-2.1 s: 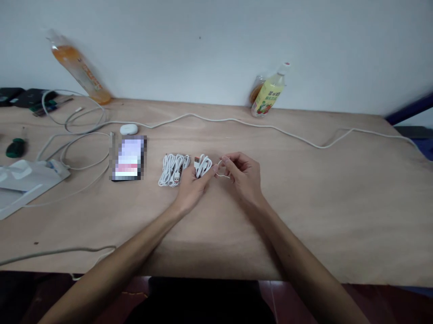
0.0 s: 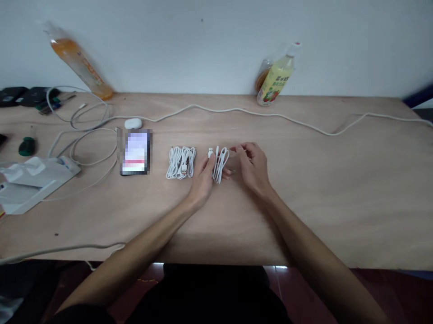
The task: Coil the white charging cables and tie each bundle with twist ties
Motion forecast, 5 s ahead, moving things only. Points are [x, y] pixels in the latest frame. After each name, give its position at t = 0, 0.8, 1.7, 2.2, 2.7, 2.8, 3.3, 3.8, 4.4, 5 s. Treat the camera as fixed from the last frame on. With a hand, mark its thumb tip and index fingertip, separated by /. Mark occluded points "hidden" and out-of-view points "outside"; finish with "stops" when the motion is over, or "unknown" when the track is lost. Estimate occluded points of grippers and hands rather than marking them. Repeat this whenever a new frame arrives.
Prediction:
left hand: [218, 148]/[224, 157] [213, 145]/[223, 148] [212, 146]/[216, 138] [210, 145]/[216, 140] unknown
right hand: [236, 145]/[230, 151] [225, 148]/[221, 154] [222, 149]/[231, 155] [226, 149]/[224, 153] [227, 146]/[222, 153] [229, 144]/[222, 152] [225, 149]/[219, 150] [223, 148]/[214, 152] [225, 155]/[222, 165] [226, 155]/[226, 166]

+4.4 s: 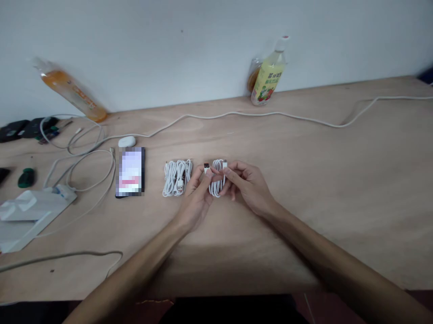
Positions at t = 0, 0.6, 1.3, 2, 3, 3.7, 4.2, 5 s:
left hand: [216, 168]/[217, 174] [216, 171]/[220, 179] [219, 172]/[218, 182] [217, 173]/[219, 183] [222, 173]/[221, 188] stops
right hand: [220, 168]/[220, 177] [221, 168]/[225, 178] [218, 171]/[218, 181] [219, 171]/[221, 181] [217, 172]/[222, 185] stops

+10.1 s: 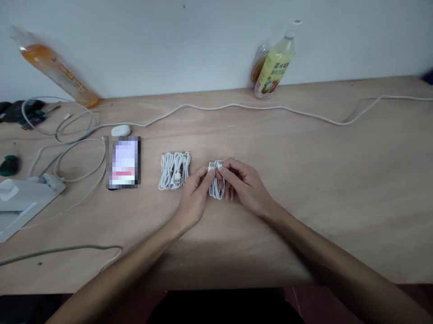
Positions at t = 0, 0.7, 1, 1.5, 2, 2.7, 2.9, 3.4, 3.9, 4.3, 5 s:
white coiled charging cable: [216, 180] [217, 179] [217, 179] [217, 179] [218, 177] [220, 177] [222, 177] [225, 177] stops
left hand: [222, 167]/[221, 183] [218, 166]/[219, 183] [218, 167]/[219, 182] [212, 164]/[217, 178] [222, 169]/[221, 177] [210, 166]/[219, 174] [214, 166]/[228, 168] [220, 167]/[230, 165] [218, 163]/[228, 161] [220, 164]/[231, 161] [221, 164]/[233, 163]
right hand: [215, 167]/[222, 181] [216, 166]/[222, 180] [216, 166]/[222, 180] [218, 163]/[221, 178] [221, 161]/[219, 174] [222, 161]/[223, 170] [224, 159]/[224, 168] [220, 162]/[226, 172] [220, 166]/[222, 169] [220, 167]/[223, 173] [219, 168]/[227, 175]

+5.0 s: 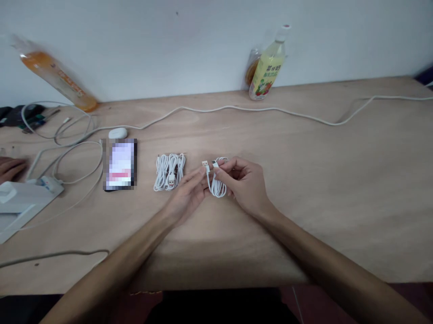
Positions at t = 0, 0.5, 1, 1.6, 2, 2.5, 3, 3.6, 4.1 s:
left hand: [213, 165]/[225, 165] [211, 165]/[224, 164] [212, 166]/[226, 164] [218, 169]/[231, 169] [218, 174]/[229, 170] [218, 173]/[230, 171] [217, 169]/[229, 166] stops

